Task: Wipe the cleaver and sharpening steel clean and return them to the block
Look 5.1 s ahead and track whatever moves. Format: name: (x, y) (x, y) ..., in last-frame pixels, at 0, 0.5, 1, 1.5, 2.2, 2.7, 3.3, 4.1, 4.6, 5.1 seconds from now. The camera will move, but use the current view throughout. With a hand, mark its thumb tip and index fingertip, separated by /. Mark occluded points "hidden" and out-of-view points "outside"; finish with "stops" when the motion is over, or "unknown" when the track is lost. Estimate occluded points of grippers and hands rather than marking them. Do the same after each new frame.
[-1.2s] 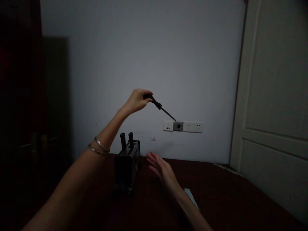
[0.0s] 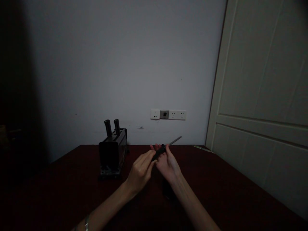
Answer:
black-handled sharpening steel: (167, 147) (172, 149) (171, 159) (170, 159) (169, 161) (170, 160) (169, 157) (170, 163) (165, 168) (156, 171)
black and white cloth: (167, 191) (167, 191) (167, 191) (168, 159) (164, 149) (168, 149) (168, 155) (167, 151) (162, 143) (155, 134)
left hand: (154, 162)/(158, 152) (162, 192)/(170, 174) (161, 172)/(161, 173) (169, 165)/(169, 166) (166, 156)/(166, 155) (168, 160)/(172, 160) (172, 168)/(176, 166) (170, 160)/(172, 159) (162, 146)/(163, 147) (151, 132)/(151, 133)
right hand: (165, 144)/(160, 146) (172, 149)/(167, 157) (173, 165)/(169, 174) (172, 166)/(168, 177) (171, 166)/(167, 177) (173, 164)/(169, 175) (173, 165)/(169, 177) (172, 166)/(167, 178) (167, 169)/(163, 185) (161, 179)/(158, 192)

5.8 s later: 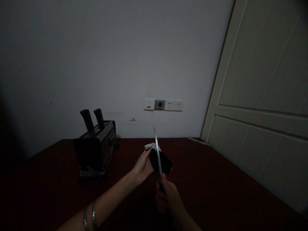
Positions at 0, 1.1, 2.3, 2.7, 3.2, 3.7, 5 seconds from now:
black-handled sharpening steel: (160, 166) (162, 149) (157, 147) (159, 170) (157, 170) (160, 165) (160, 161)
black and white cloth: (160, 158) (166, 165) (163, 164) (160, 146) (153, 131) (138, 136) (151, 157)
left hand: (153, 148)/(155, 149) (163, 167)/(167, 163) (164, 163)/(163, 161) (160, 145)/(159, 148) (152, 129)/(152, 132) (137, 134)/(140, 137) (153, 158)/(153, 153)
right hand: (164, 174)/(157, 187) (164, 173)/(161, 184) (163, 175)/(156, 188) (163, 174)/(156, 190) (160, 177)/(154, 194) (158, 175)/(158, 188) (163, 173)/(164, 177)

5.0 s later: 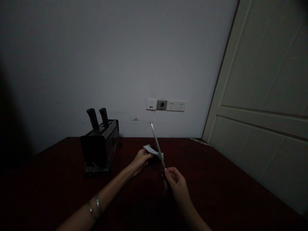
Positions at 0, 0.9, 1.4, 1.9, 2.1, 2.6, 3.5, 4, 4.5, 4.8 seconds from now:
black and white cloth: (154, 155) (163, 163) (162, 166) (163, 164) (163, 163) (163, 157) (159, 134) (157, 129) (155, 145) (162, 158)
left hand: (155, 156)/(155, 151) (159, 165)/(167, 156) (163, 170)/(166, 161) (166, 164)/(163, 155) (165, 163)/(163, 154) (165, 155)/(162, 148) (159, 134)/(160, 128) (156, 127)/(156, 124) (158, 145)/(154, 140) (164, 154)/(160, 149)

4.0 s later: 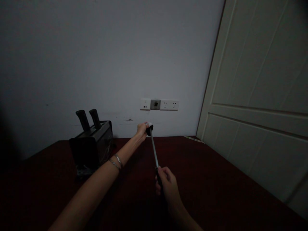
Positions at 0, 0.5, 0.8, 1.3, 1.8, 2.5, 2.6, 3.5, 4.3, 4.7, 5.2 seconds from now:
black-handled sharpening steel: (156, 160) (156, 159) (157, 159) (159, 157) (160, 158) (157, 151) (157, 151) (157, 151) (157, 160) (154, 162) (150, 167)
black and white cloth: (149, 128) (147, 144) (153, 157) (154, 162) (150, 155) (157, 160) (157, 160) (161, 160) (156, 139) (150, 130) (143, 144)
left hand: (149, 126)/(149, 123) (150, 145)/(146, 140) (155, 153)/(152, 148) (152, 157)/(156, 152) (151, 152)/(151, 149) (155, 158)/(153, 154) (155, 158)/(150, 154) (163, 159)/(164, 159) (158, 137)/(160, 140) (152, 128)/(152, 131) (145, 139)/(144, 142)
right hand: (158, 167)/(158, 177) (158, 166)/(159, 173) (160, 166)/(160, 172) (160, 164)/(162, 172) (161, 164)/(161, 172) (159, 166)/(161, 172) (159, 166)/(161, 172) (161, 166)/(161, 174) (160, 166)/(159, 176) (157, 168)/(157, 179) (153, 175)/(152, 183)

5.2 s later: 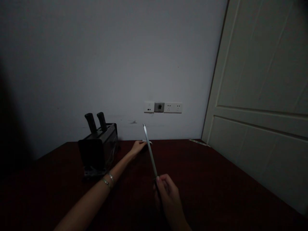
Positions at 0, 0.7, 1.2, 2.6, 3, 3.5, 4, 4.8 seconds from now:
black-handled sharpening steel: (154, 169) (159, 149) (155, 146) (154, 145) (149, 143) (150, 142) (150, 142) (155, 139)
black and white cloth: (147, 146) (156, 180) (156, 180) (166, 158) (159, 147) (156, 152) (157, 152) (163, 144)
left hand: (149, 141)/(148, 144) (152, 164)/(154, 161) (160, 170)/(162, 162) (154, 163)/(155, 165) (152, 161)/(153, 163) (153, 161)/(154, 163) (152, 158)/(155, 160) (155, 159)/(156, 161)
right hand: (157, 177)/(157, 186) (160, 161)/(161, 164) (154, 155)/(155, 155) (169, 148)/(167, 150) (158, 142)/(159, 139) (152, 151)/(154, 151) (152, 152)/(150, 148) (160, 145)/(157, 145)

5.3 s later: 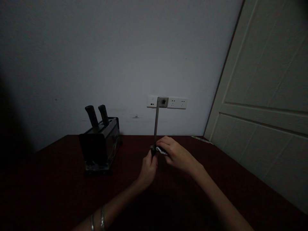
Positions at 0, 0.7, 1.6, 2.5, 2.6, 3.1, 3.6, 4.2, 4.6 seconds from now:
black and white cloth: (161, 151) (156, 152) (157, 150) (164, 144) (163, 145) (161, 148) (165, 144) (160, 148) (161, 145)
left hand: (157, 154)/(158, 155) (157, 155)/(159, 156) (159, 155)/(161, 151) (164, 157)/(162, 156) (162, 154)/(161, 156) (159, 156)/(158, 161) (159, 157)/(154, 158) (158, 156)/(153, 157) (157, 153)/(153, 154)
right hand: (166, 153)/(155, 150) (160, 153)/(154, 152) (162, 152)/(157, 152) (165, 147)/(162, 148) (165, 148)/(161, 149) (165, 151)/(160, 152) (169, 147)/(161, 144) (164, 150)/(157, 149) (163, 149)/(156, 145)

